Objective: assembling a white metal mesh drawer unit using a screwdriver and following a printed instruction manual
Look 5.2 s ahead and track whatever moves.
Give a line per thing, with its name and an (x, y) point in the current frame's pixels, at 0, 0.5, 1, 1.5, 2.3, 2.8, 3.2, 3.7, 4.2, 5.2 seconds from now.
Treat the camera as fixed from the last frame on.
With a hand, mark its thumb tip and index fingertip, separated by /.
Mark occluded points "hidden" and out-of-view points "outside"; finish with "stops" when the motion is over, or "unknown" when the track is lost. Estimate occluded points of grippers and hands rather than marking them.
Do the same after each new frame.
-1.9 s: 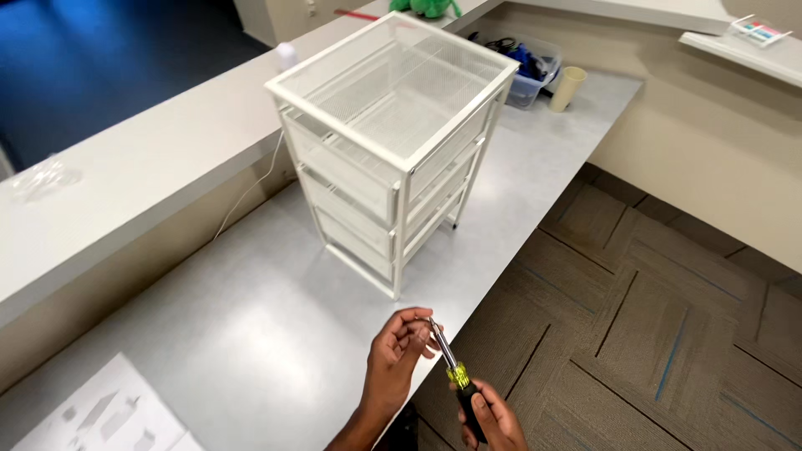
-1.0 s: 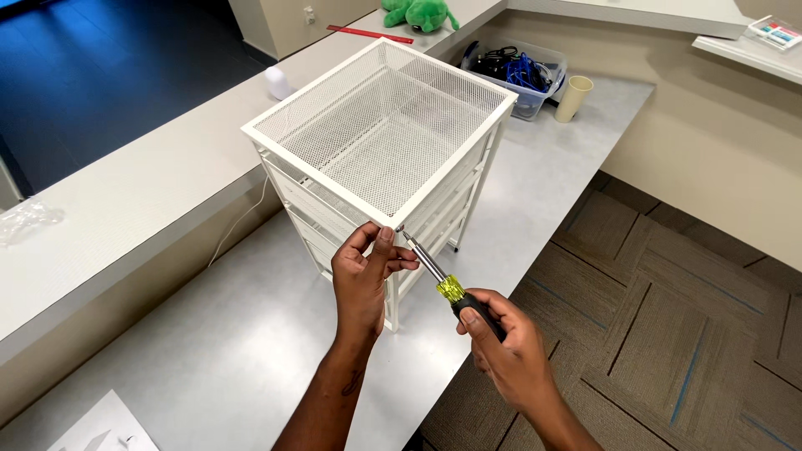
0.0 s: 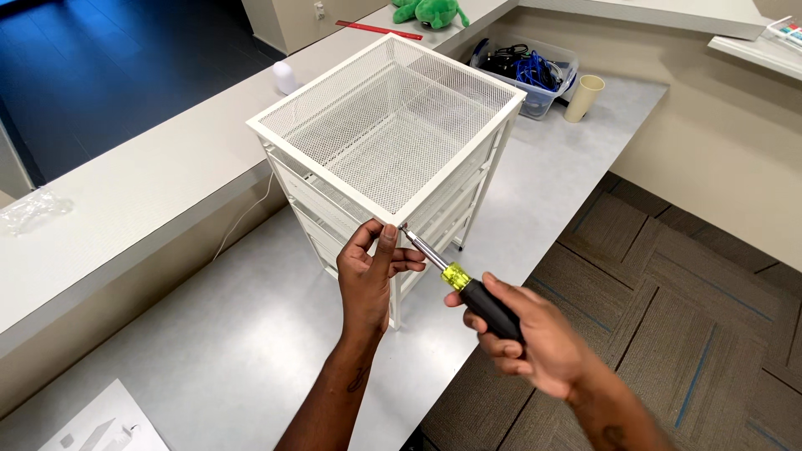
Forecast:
black and yellow screwdriver: (460, 279) (455, 273) (456, 279) (455, 282) (452, 261) (458, 262) (457, 266) stops
left hand: (392, 226)/(395, 235) (390, 226)/(393, 236) (390, 225)/(394, 235) (390, 224)/(395, 229) (389, 218)/(394, 222) (389, 217)/(395, 218) (389, 218)/(395, 216) (390, 218)/(396, 215) (391, 222)/(396, 216) (394, 227)/(392, 226)
right hand: (489, 272)/(446, 293) (458, 300)/(467, 270) (471, 273)/(446, 302) (480, 277)/(467, 279) (453, 276)/(475, 254) (475, 289)/(475, 265) (474, 271)/(471, 266) (474, 273)/(475, 271) (461, 294)/(474, 273) (491, 275)/(475, 268)

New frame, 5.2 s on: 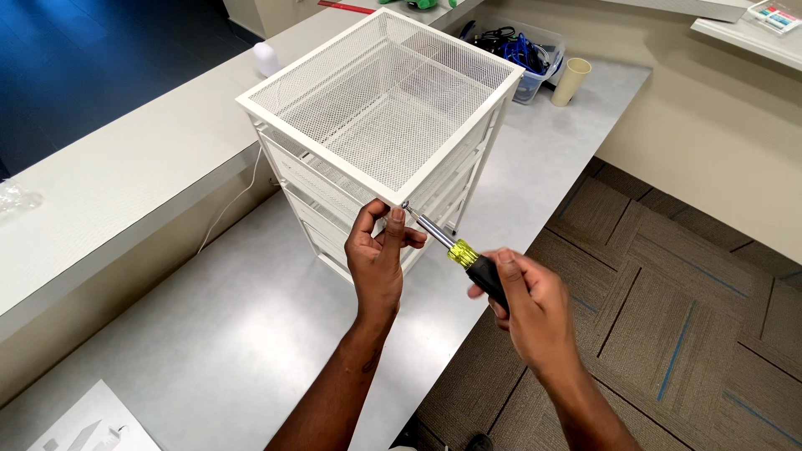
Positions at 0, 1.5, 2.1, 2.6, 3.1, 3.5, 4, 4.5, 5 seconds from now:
black and yellow screwdriver: (465, 256) (466, 260) (474, 255) (476, 255) (469, 256) (461, 261) (459, 253) (459, 255) (496, 280)
left hand: (398, 212)/(394, 211) (467, 260)/(457, 264) (467, 251)/(473, 234) (464, 256)/(476, 239) (456, 258)/(462, 230) (410, 226)/(417, 244) (394, 210)/(407, 197) (390, 205)/(395, 199) (409, 208)/(407, 220)
right hand: (500, 257)/(481, 252) (469, 288)/(481, 252) (490, 296)/(507, 262) (497, 303)/(519, 269) (522, 284)/(496, 263) (492, 294)/(486, 262) (484, 291)/(491, 254) (470, 290)/(479, 239) (515, 308)/(504, 279)

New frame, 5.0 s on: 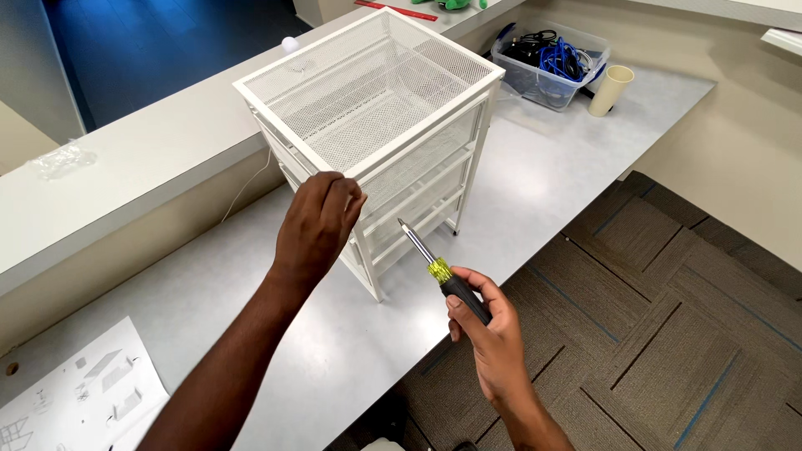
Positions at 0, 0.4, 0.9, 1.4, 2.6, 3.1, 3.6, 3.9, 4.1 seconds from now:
black and yellow screwdriver: (441, 272) (449, 308) (428, 348) (411, 349) (386, 338) (454, 326) (421, 334) (440, 328) (459, 319)
left hand: (359, 192)/(353, 202) (339, 303)/(337, 302) (299, 409)/(296, 412) (253, 438)/(251, 441) outside outside (312, 374)/(306, 364) (362, 317)/(365, 309) (374, 289)/(378, 281)
right hand: (450, 300)/(453, 273) (463, 335)/(460, 308) (441, 370)/(437, 344) (426, 365)/(421, 346) (401, 350)/(393, 333) (469, 337)/(458, 320) (438, 338)/(431, 328) (458, 336)/(443, 328) (481, 325)/(465, 319)

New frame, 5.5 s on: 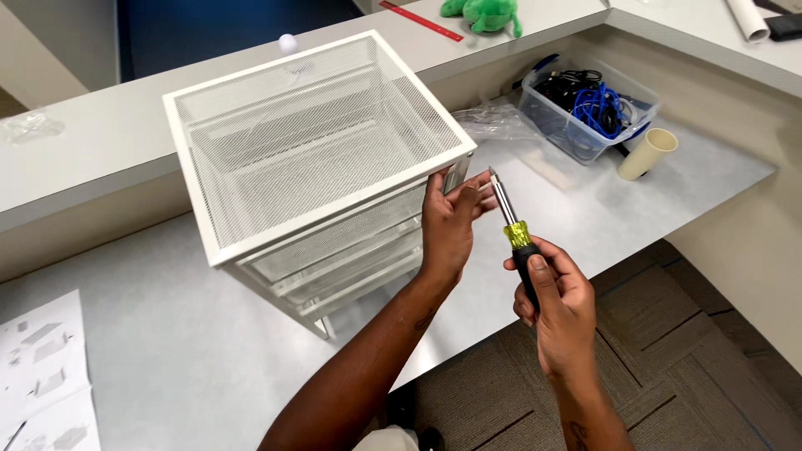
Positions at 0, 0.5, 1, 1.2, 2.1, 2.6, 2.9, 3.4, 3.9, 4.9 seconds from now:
black and yellow screwdriver: (519, 238) (506, 227) (504, 226) (502, 227) (509, 208) (510, 208) (507, 205) (505, 207) (502, 196) (501, 196)
left hand: (475, 182)/(457, 157) (460, 166)/(474, 170) (462, 161)/(480, 168) (462, 162)/(480, 169) (459, 159)/(465, 162) (464, 158)/(467, 164) (487, 159)/(473, 162) (488, 159)/(477, 163) (485, 152)/(458, 153) (480, 157)/(453, 144)
right hand: (537, 258)/(528, 240) (519, 245)/(512, 229) (525, 244)/(505, 236) (531, 239)/(501, 237) (505, 231)/(520, 196) (520, 227)/(504, 218) (504, 230)/(520, 196) (535, 218)/(487, 222) (501, 222)/(516, 194) (529, 225)/(517, 218)

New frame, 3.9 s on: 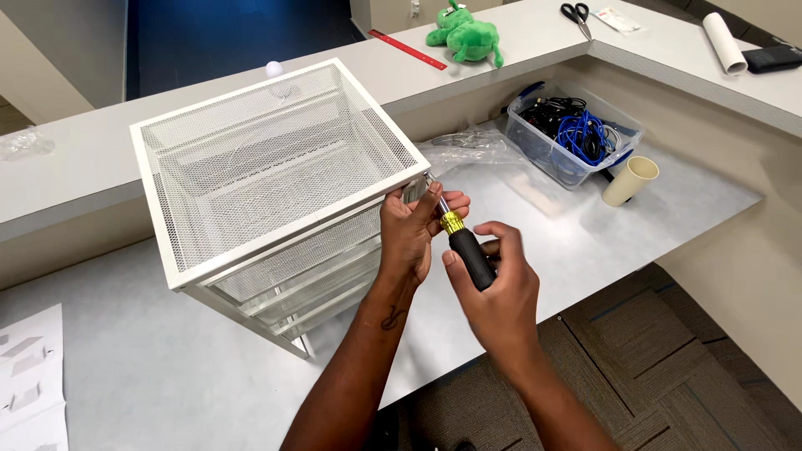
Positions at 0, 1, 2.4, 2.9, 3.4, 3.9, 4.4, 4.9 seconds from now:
left hand: (442, 181)/(423, 180) (439, 185)/(418, 171) (447, 188)/(418, 169) (437, 180)/(418, 168) (438, 181)/(415, 166) stops
right hand: (452, 250)/(467, 224) (482, 254)/(477, 246) (453, 247)/(463, 211) (487, 235)/(469, 255) (439, 259)/(475, 210) (476, 246)/(463, 215) (450, 246)/(461, 225) (477, 237)/(470, 227)

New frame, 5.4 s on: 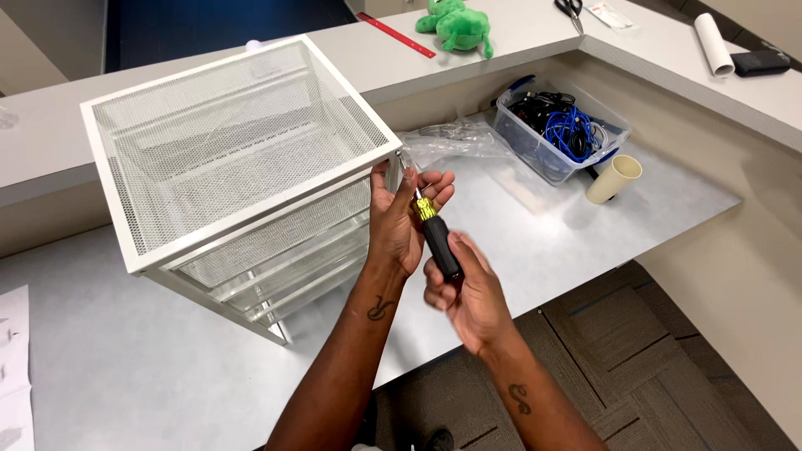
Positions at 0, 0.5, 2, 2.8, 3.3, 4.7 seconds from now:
black and yellow screwdriver: (426, 210) (430, 207) (429, 205) (433, 203) (456, 211) (237, 400)
left hand: (412, 168)/(393, 155) (410, 167)/(393, 156) (398, 161)/(386, 154) (387, 148)/(386, 147) (399, 153)/(390, 153) (164, 437)/(170, 433)
right hand: (454, 234)/(440, 247) (467, 224)/(442, 219) (468, 232)/(449, 226) (451, 240)/(452, 214) (477, 245)/(479, 222) (269, 410)/(259, 397)

